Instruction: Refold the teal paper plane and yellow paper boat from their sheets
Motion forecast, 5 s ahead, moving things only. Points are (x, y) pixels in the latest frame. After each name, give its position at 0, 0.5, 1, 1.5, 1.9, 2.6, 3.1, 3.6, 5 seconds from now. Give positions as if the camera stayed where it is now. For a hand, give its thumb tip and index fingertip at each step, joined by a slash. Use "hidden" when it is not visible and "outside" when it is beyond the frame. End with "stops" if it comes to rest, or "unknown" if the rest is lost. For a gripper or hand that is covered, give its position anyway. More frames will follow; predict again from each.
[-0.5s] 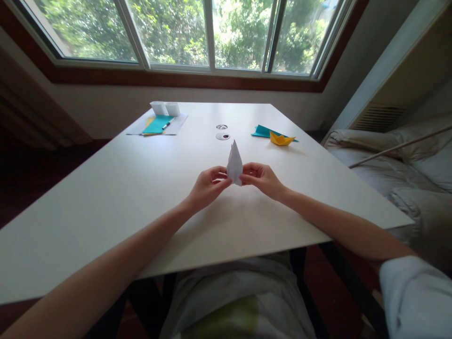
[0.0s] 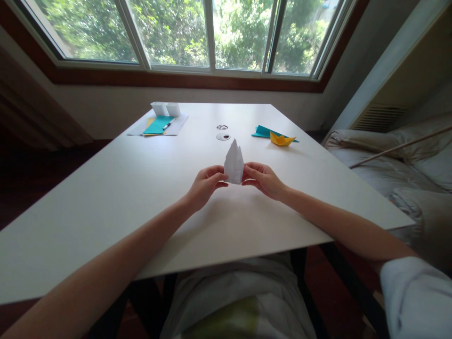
white origami paper crane: (234, 166) (239, 173) (240, 172) (230, 167) (234, 168) (234, 168) (233, 169) (235, 188) (236, 184)
left hand: (229, 177)/(231, 175) (232, 181)/(234, 172) (233, 175)/(238, 178) (232, 174)/(230, 172) (233, 175)/(229, 173) (234, 175)/(231, 173) (232, 175)/(225, 170) (234, 194)/(235, 186) (232, 187)/(230, 180)
right hand: (243, 170)/(239, 170) (240, 180)/(236, 173) (241, 175)/(239, 171) (240, 178)/(239, 175) (238, 183)/(237, 179) (237, 183)/(239, 178) (241, 179)/(243, 164) (240, 187)/(235, 184) (238, 192)/(239, 177)

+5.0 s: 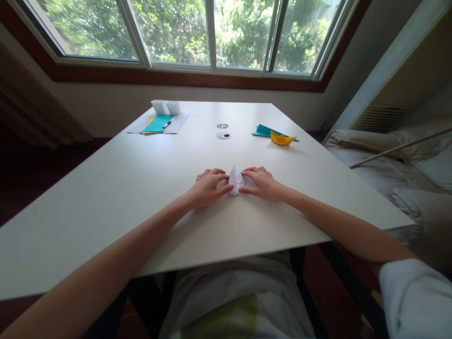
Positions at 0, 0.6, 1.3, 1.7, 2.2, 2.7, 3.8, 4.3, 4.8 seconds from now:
white origami paper crane: (236, 183) (235, 181) (237, 190) (237, 189) (237, 187) (236, 189) (240, 169) (241, 179) (236, 194)
left hand: (233, 186)/(230, 179) (231, 186)/(229, 177) (228, 191)/(233, 193) (234, 194)/(232, 192) (236, 193)/(232, 192) (235, 189)/(224, 189) (236, 177)/(232, 176) (234, 180)/(235, 179) (226, 191)/(230, 192)
right hand: (238, 191)/(240, 176) (239, 191)/(239, 174) (245, 191)/(239, 192) (243, 190)/(240, 191) (241, 195)/(239, 190) (241, 191)/(240, 186) (241, 177)/(246, 175) (247, 178)/(243, 179) (247, 192)/(238, 192)

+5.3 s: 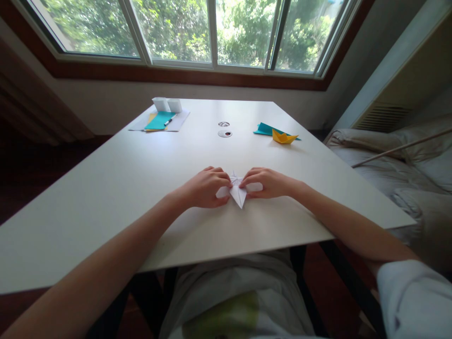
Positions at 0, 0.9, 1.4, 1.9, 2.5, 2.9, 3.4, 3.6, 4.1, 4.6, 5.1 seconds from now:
white origami paper crane: (238, 190) (239, 185) (241, 189) (240, 188) (238, 183) (240, 175) (240, 179) (240, 182) (237, 185) (236, 182) (241, 187)
left hand: (228, 197)/(233, 191) (232, 183)/(235, 172) (232, 187)/(240, 190) (227, 188)/(237, 190) (230, 195)/(238, 186) (234, 176)/(236, 177) (237, 171)/(235, 171) (235, 177)/(235, 178) (236, 178)/(235, 179) (230, 176)/(227, 176) (234, 180)/(231, 182)
right hand: (248, 197)/(240, 190) (242, 181)/(239, 167) (241, 182)/(240, 179) (244, 185)/(240, 181) (246, 191)/(239, 190) (247, 173)/(243, 175) (246, 171)/(244, 169) (246, 176)/(246, 176) (245, 177)/(247, 178) (247, 176)/(249, 176) (242, 179)/(244, 181)

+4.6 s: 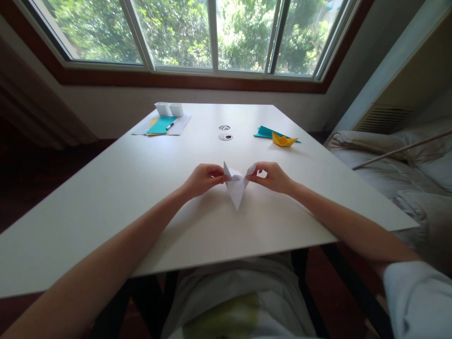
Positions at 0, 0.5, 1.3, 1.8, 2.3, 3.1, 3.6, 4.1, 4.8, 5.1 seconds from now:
white origami paper crane: (237, 185) (242, 189) (237, 178) (237, 191) (241, 191) (241, 182) (242, 182) (234, 172) (238, 188) (239, 187)
left hand: (231, 179)/(228, 179) (235, 183)/(232, 184) (240, 180)/(239, 185) (233, 192)/(234, 195) (239, 192)/(237, 197) (234, 185)/(230, 189) (234, 185)/(231, 188) (234, 176)/(235, 178) (238, 181)/(235, 180) (237, 181)/(235, 182)
right hand: (248, 178)/(249, 178) (243, 182)/(245, 183) (242, 185)/(241, 177) (245, 185)/(242, 184) (245, 194)/(249, 196) (250, 184)/(252, 187) (249, 183)/(251, 186) (246, 174)/(247, 158) (246, 175)/(243, 168) (256, 169)/(244, 161)

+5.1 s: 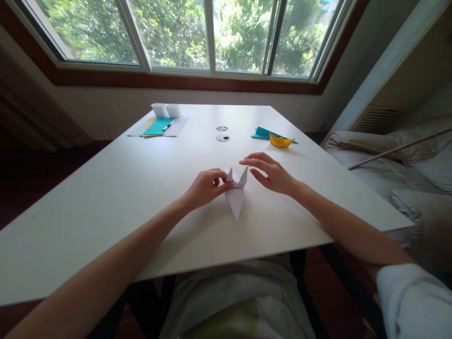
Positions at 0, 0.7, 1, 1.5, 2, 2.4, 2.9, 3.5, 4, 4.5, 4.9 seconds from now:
white origami paper crane: (236, 190) (236, 191) (236, 195) (231, 196) (232, 196) (227, 196) (227, 196) (227, 196) (229, 195) (232, 191) (233, 191)
left hand: (234, 184)/(232, 184) (234, 184)/(232, 185) (238, 186)/(235, 186) (239, 184)/(237, 184) (239, 184)/(237, 184) (237, 180)/(235, 178) (237, 180)/(234, 179) (236, 177)/(235, 178) (236, 178)/(234, 174) (228, 183)/(226, 182) (227, 187)/(225, 186)
right hand: (253, 172)/(241, 164) (252, 176)/(242, 175) (248, 179)/(240, 177) (244, 179)/(241, 178) (244, 179)/(244, 178) (243, 180)/(236, 180) (240, 179)/(240, 177) (241, 178)/(241, 179) (241, 177)/(242, 179) (243, 185)/(242, 176) (244, 187)/(245, 186)

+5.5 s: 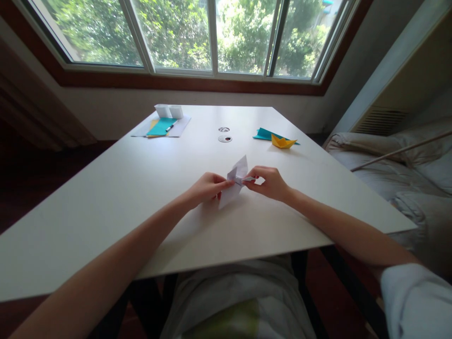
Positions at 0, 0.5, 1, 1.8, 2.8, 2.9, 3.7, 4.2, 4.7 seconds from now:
left hand: (236, 181)/(230, 194) (237, 181)/(236, 185) (240, 186)/(235, 189) (237, 185)/(235, 188) (235, 182)/(231, 188) (234, 183)/(231, 188) (229, 189)/(222, 192) (231, 186)/(225, 189) (232, 180)/(224, 182)
right hand: (244, 186)/(249, 185) (244, 172)/(243, 170) (244, 173)/(242, 172) (245, 172)/(243, 171) (247, 171)/(245, 171) (248, 170)/(246, 172) (252, 174)/(254, 176) (252, 171)/(252, 169) (243, 185)/(244, 176)

